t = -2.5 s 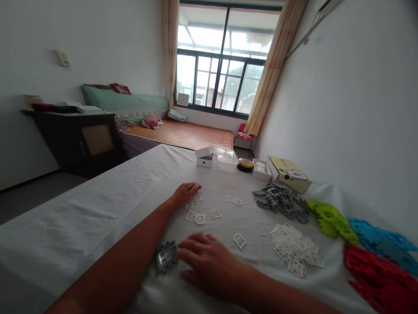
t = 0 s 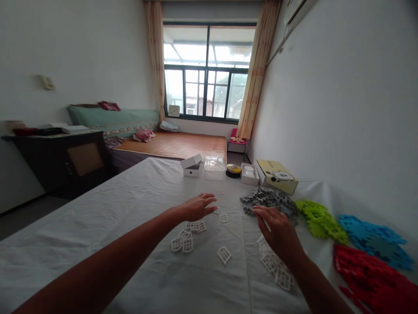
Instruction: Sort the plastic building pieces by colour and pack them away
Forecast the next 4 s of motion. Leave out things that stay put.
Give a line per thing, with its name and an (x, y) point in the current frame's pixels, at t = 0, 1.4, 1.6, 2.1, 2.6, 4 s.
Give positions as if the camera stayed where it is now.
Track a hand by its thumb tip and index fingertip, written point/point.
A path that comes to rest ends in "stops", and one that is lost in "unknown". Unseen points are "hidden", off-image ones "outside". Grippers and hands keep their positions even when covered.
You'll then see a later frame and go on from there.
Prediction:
white window piece: (224, 255) (225, 245) hidden hidden hidden hidden
left hand: (216, 208)/(218, 202) (215, 206)/(220, 208) (209, 205)/(214, 205) (209, 206)/(214, 208) (210, 207)/(215, 209) (210, 209)/(215, 212)
right hand: (259, 218)/(252, 213) (225, 254)/(220, 248) (231, 241)/(223, 238) (241, 232)/(233, 225) (230, 240)/(227, 240) (238, 231)/(233, 230)

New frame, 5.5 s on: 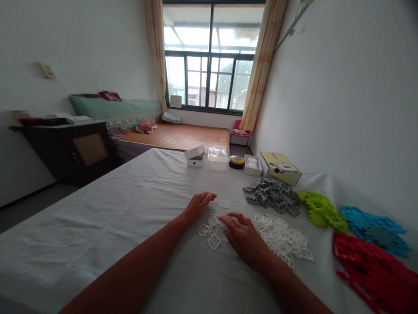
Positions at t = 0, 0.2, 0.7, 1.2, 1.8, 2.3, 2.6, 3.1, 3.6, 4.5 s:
white window piece: (214, 242) (214, 242) (214, 242) (214, 242) (214, 242) (214, 242) (214, 242) (214, 242) (214, 242) (225, 226)
left hand: (212, 195)/(217, 198) (212, 195)/(217, 199) (213, 195)/(217, 199) (215, 198)/(218, 202) (217, 197)/(221, 202) (217, 199)/(221, 201) (224, 216)/(230, 210) (221, 205)/(225, 214) (220, 204)/(224, 212) (219, 203)/(223, 211)
right hand: (229, 230)/(222, 217) (226, 235)/(217, 220) (230, 229)/(226, 226) (257, 212)/(253, 204) (225, 238)/(220, 232) (260, 217)/(254, 216) (249, 219)/(241, 213) (232, 227)/(229, 223) (252, 217)/(248, 215) (233, 236)/(226, 233)

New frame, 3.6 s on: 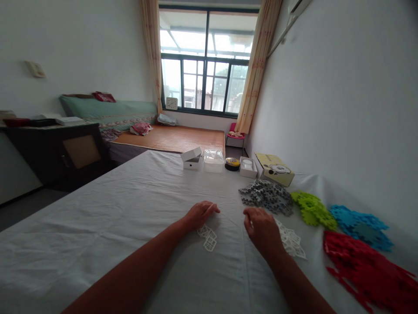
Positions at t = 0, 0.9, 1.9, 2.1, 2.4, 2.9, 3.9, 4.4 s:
white window piece: (210, 243) (222, 227) hidden hidden hidden hidden hidden hidden
white window piece: (202, 230) (202, 230) (202, 230) (202, 230) (202, 230) (206, 233) (213, 239) hidden
white window piece: (211, 235) (211, 235) (211, 235) (211, 235) (211, 235) (208, 231) (250, 222) hidden
left hand: (216, 205)/(220, 213) (216, 205)/(220, 212) (216, 205)/(220, 212) (215, 205)/(220, 212) (216, 205)/(220, 212) (221, 208)/(228, 211) (210, 193)/(215, 200) (210, 194)/(215, 201)
right hand: (248, 217)/(244, 215) (229, 237)/(223, 234) (225, 241)/(219, 233) (226, 243)/(224, 238) (237, 227)/(231, 226) (245, 219)/(238, 215) (251, 216)/(245, 214) (212, 252)/(205, 245)

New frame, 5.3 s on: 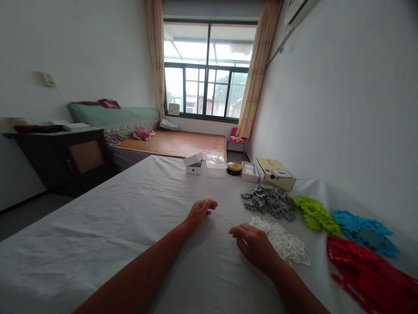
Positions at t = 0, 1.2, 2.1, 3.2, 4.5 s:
white box half with grey interior: (194, 160) (194, 160) (194, 160) (194, 160) (200, 187)
white box half with black logo: (194, 169) (194, 169) (194, 169) (194, 169) (200, 209)
left hand: (212, 198)/(217, 205) (218, 195)/(219, 202) (218, 198)/(222, 204) (217, 197)/(222, 205) (196, 199)/(203, 185)
right hand: (241, 236)/(231, 235) (231, 252)/(220, 252) (228, 251)/(220, 249) (233, 196)/(229, 198) (202, 212)/(199, 212)

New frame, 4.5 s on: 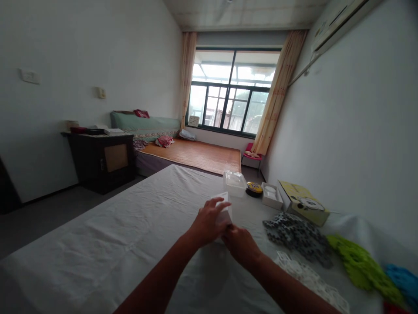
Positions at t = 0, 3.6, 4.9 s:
white box half with grey interior: (222, 206) (194, 240) (194, 240)
white box half with black logo: (221, 231) (264, 280) (264, 280)
handful of blue gear pieces: hidden outside (259, 268)
left hand: (222, 221)/(230, 206) (228, 280)/(229, 264) (245, 244)/(248, 236)
right hand: (225, 235)/(221, 234) outside (265, 255)/(255, 247)

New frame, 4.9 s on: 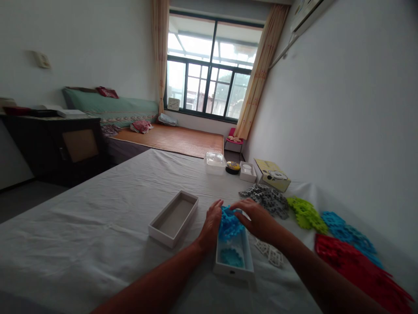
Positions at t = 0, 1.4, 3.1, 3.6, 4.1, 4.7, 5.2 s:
handful of blue gear pieces: (230, 224) (227, 214) (228, 222) stops
handful of blue gear pieces: hidden hidden (336, 218) (328, 215) (324, 204) (319, 189) (229, 221)
right hand: (235, 214)/(228, 209) (234, 211)/(229, 209) (337, 221)/(336, 205) (328, 222)/(327, 209) unknown

